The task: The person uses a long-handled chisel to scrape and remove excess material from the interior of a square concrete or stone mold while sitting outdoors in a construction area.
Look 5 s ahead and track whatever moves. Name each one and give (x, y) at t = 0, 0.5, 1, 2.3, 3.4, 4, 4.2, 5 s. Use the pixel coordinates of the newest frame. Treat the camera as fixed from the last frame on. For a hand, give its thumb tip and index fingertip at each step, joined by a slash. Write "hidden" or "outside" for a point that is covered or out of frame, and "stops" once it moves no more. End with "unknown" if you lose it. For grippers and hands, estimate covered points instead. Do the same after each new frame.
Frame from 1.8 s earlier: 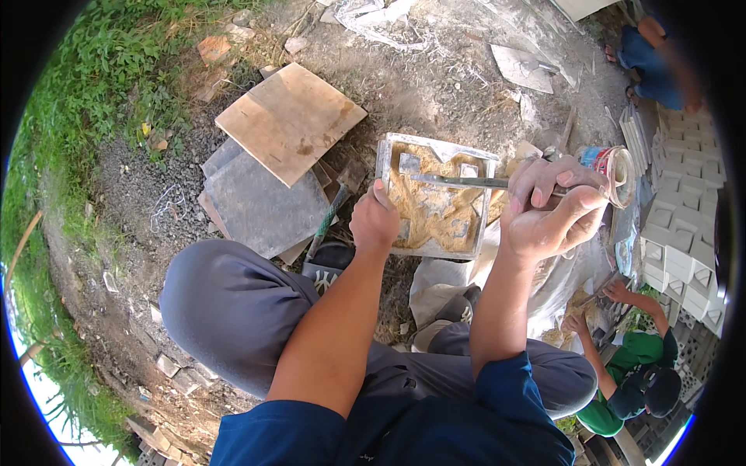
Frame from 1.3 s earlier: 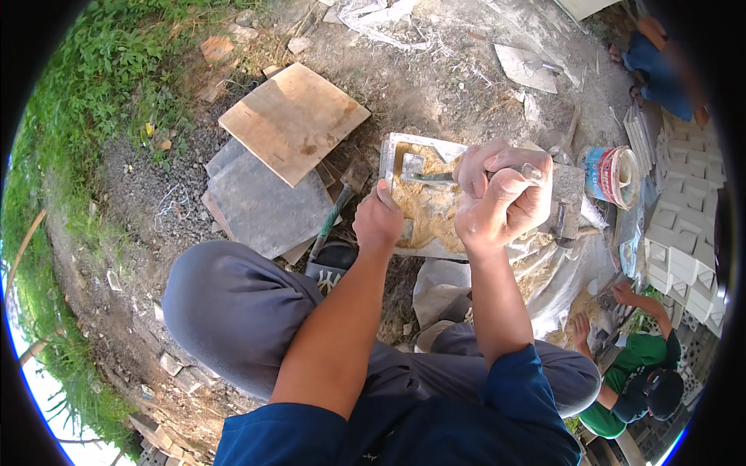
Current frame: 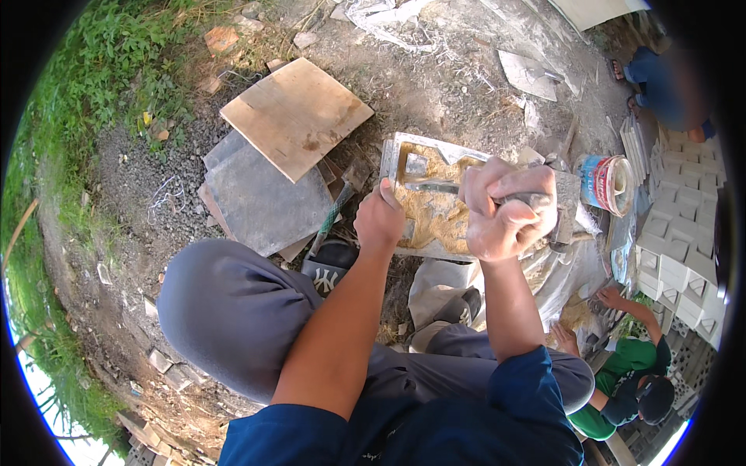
long-handled metal chisel: (466, 190) (474, 188) (465, 189) (468, 202) (471, 208) (466, 216) (463, 219) (558, 202)
right hand: (504, 197)/(489, 189) (552, 213)/(506, 191) (556, 239)/(491, 196) (547, 220)/(523, 228) (526, 186)/(503, 219) (528, 170)/(498, 212) (535, 194)/(501, 228) (653, 193)/(615, 222)

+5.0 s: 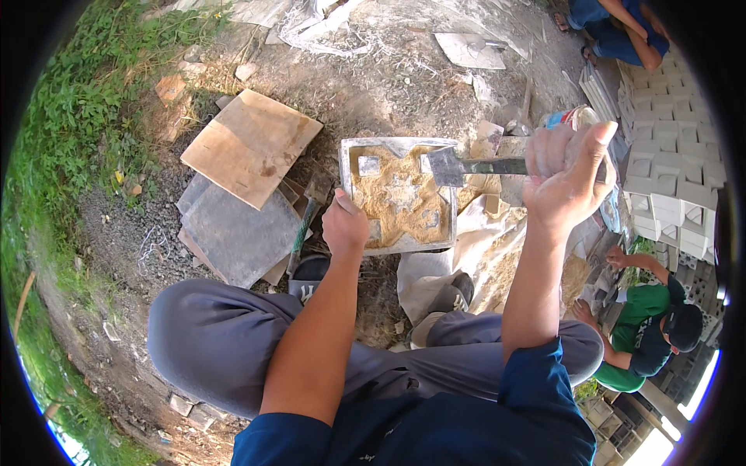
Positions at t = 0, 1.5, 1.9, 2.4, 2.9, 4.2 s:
long-handled metal chisel: (504, 167) (506, 159) (478, 138) (473, 134) (470, 138) (490, 142)
right hand: (608, 128)/(574, 172) (613, 138)/(565, 150) (587, 99)/(539, 106) (553, 79)/(525, 121) (564, 97)/(529, 135) (575, 102)/(545, 140)

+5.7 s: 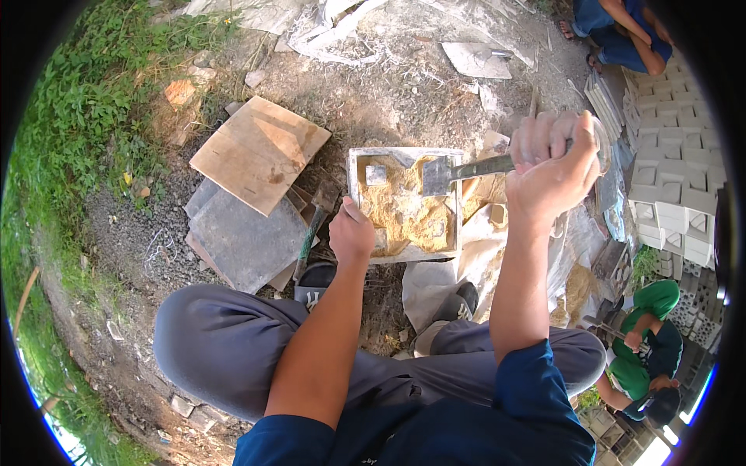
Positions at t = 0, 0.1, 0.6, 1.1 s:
long-handled metal chisel: (492, 165) (482, 163) (473, 160) (461, 152)
right hand: (577, 112)/(550, 153) (570, 111)/(543, 147) (564, 118)/(526, 148) (531, 97)/(494, 133)

